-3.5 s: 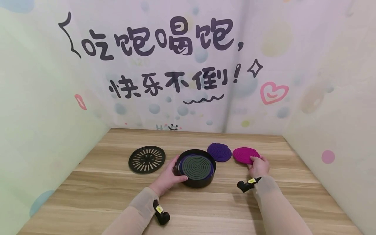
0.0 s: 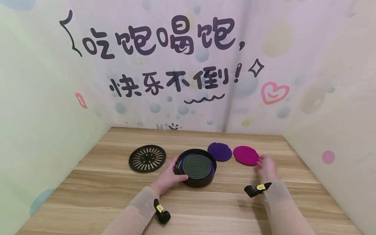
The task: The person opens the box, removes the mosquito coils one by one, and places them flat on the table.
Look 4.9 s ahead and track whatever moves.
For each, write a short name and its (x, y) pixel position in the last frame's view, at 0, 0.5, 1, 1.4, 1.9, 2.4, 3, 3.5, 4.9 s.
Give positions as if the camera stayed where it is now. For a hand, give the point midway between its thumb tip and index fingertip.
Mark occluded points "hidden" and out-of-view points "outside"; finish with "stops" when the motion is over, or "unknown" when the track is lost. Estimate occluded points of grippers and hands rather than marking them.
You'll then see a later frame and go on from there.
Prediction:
right hand: (256, 154) (238, 151) (214, 151) (208, 151) (202, 153) stops

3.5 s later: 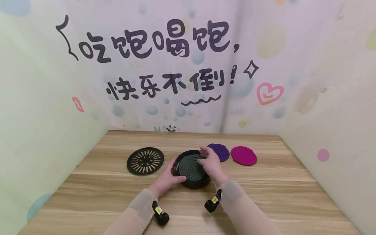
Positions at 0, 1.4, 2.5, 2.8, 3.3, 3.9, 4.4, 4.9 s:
dark green mosquito coil: (192, 167) (191, 166) (191, 166) (192, 165) (193, 163) (200, 158) (211, 155) (229, 152)
right hand: (198, 154) (197, 155) (196, 156) (198, 155) (200, 153) (207, 150) (219, 148) (237, 148)

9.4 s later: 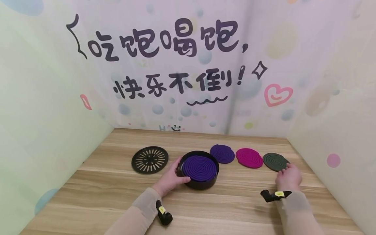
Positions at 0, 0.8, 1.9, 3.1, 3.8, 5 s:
right hand: (286, 162) (236, 151) (208, 153) (206, 155) (208, 153) (202, 156)

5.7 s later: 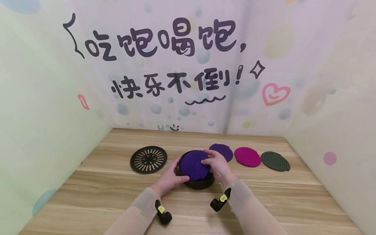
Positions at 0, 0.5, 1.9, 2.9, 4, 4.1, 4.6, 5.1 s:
purple mosquito coil: (196, 164) (201, 161) (211, 158) (228, 175) stops
right hand: (201, 156) (209, 153) (219, 151) (235, 167) (237, 168) stops

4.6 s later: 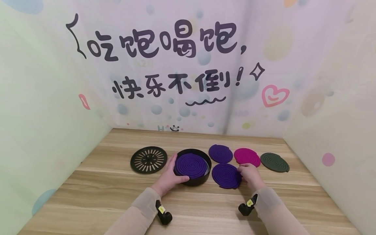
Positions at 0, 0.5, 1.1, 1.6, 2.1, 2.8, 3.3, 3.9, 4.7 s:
right hand: (238, 167) (239, 167) (219, 155) (202, 150) (198, 151) stops

